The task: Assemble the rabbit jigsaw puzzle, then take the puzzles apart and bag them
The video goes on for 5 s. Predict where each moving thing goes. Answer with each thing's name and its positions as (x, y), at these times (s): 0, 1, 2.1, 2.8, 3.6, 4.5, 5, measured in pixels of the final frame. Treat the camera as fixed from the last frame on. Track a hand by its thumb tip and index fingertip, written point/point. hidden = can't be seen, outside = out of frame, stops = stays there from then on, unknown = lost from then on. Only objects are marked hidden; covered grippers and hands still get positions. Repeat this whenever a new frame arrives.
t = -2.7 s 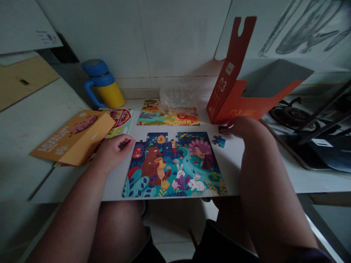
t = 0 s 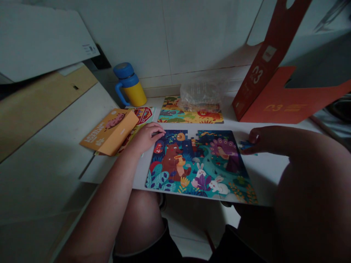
teal blue puzzle piece: (246, 146) (247, 140) (194, 132) (192, 132) (192, 134) hidden hidden
left hand: (164, 134)/(165, 135) (164, 133)/(165, 134) (164, 134)/(164, 135) (164, 134)/(164, 135) (164, 134)/(164, 135) (163, 132)/(163, 134) (202, 205)/(206, 171)
right hand: (242, 152)/(253, 149) (243, 147)/(247, 139) (196, 131)/(195, 128) (195, 131)/(194, 128) (194, 135)/(193, 130) (208, 129)/(206, 128) (215, 121)/(213, 123)

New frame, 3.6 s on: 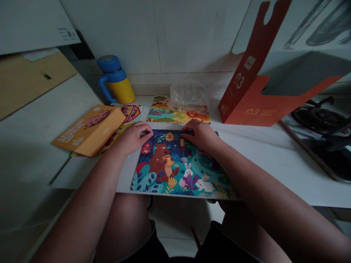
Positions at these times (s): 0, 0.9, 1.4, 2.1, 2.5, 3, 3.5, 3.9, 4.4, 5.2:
left hand: (153, 134)/(152, 135) (151, 131)/(152, 134) (189, 205)/(193, 171) (194, 176)/(191, 153) (194, 162)/(190, 144) (191, 163)/(188, 145) (191, 162)/(188, 146) (190, 161)/(188, 147) (183, 158)/(187, 148) (182, 155)/(185, 147)
right hand: (183, 135)/(182, 131) (196, 130)/(194, 129) (202, 123)/(201, 125) (198, 126)/(197, 128) (193, 133)/(195, 136) stops

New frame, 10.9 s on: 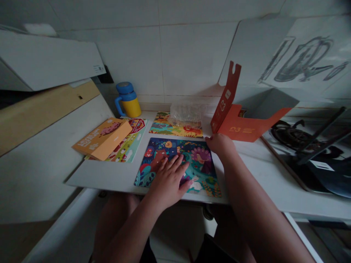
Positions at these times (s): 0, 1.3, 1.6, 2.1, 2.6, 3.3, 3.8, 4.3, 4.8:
left hand: (192, 182)/(190, 164) (192, 182)/(190, 164) (192, 182)/(189, 164) (191, 181)/(188, 164) (186, 177)/(186, 169) (154, 139)/(152, 139) (156, 136)/(152, 137) (160, 137)/(158, 138) (161, 138)/(157, 138)
right hand: (207, 138)/(211, 142) (195, 144)/(199, 139) (194, 144)/(196, 139) (191, 141)/(192, 134) (190, 143)/(189, 140) (182, 165)/(180, 141) (174, 151)/(181, 137) (174, 146)/(181, 140) (176, 146)/(180, 140)

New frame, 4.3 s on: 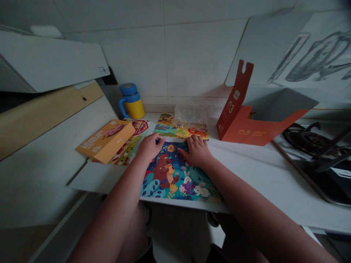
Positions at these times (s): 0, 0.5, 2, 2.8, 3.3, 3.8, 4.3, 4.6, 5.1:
rabbit forest jigsaw puzzle: (184, 170) (183, 170) (181, 171) (179, 172) (178, 171) (179, 172) (187, 174) (184, 175) (184, 178)
left hand: (164, 139)/(162, 140) (165, 140)/(161, 140) (159, 132)/(155, 135) (161, 136)/(156, 135) (161, 146)/(155, 144) (163, 154)/(160, 151) (182, 176)/(181, 157) (154, 190)/(148, 174) (146, 201)/(142, 188)
right hand: (178, 149)/(185, 143) (181, 149)/(185, 142) (189, 137)/(192, 136) (179, 154)/(179, 150) (182, 149)/(181, 145) (182, 150)/(182, 145) (185, 147)/(182, 143) (188, 145)/(185, 142) (202, 157)/(200, 150)

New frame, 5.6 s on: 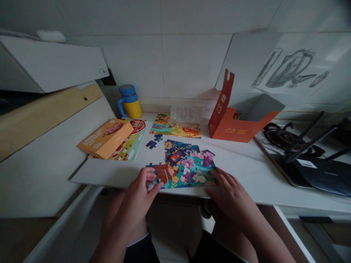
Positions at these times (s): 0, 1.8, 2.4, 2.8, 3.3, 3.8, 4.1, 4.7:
rabbit forest jigsaw puzzle: (184, 167) (177, 165) (175, 163) (175, 162) (178, 159) (178, 159) (181, 156) (179, 159)
left hand: (159, 183)/(154, 173) (156, 185)/(155, 181) (152, 185)/(152, 180) (148, 173)/(144, 169) (152, 166)/(149, 161) (164, 163)/(160, 157) (180, 172)/(182, 163) (153, 175)/(153, 175)
right hand: (210, 189)/(210, 174) (197, 168)/(199, 160) (173, 184)/(178, 164) (172, 182)/(176, 162) (174, 179)/(178, 160) (174, 178)/(178, 163) (182, 177)/(185, 158) (172, 181)/(177, 164)

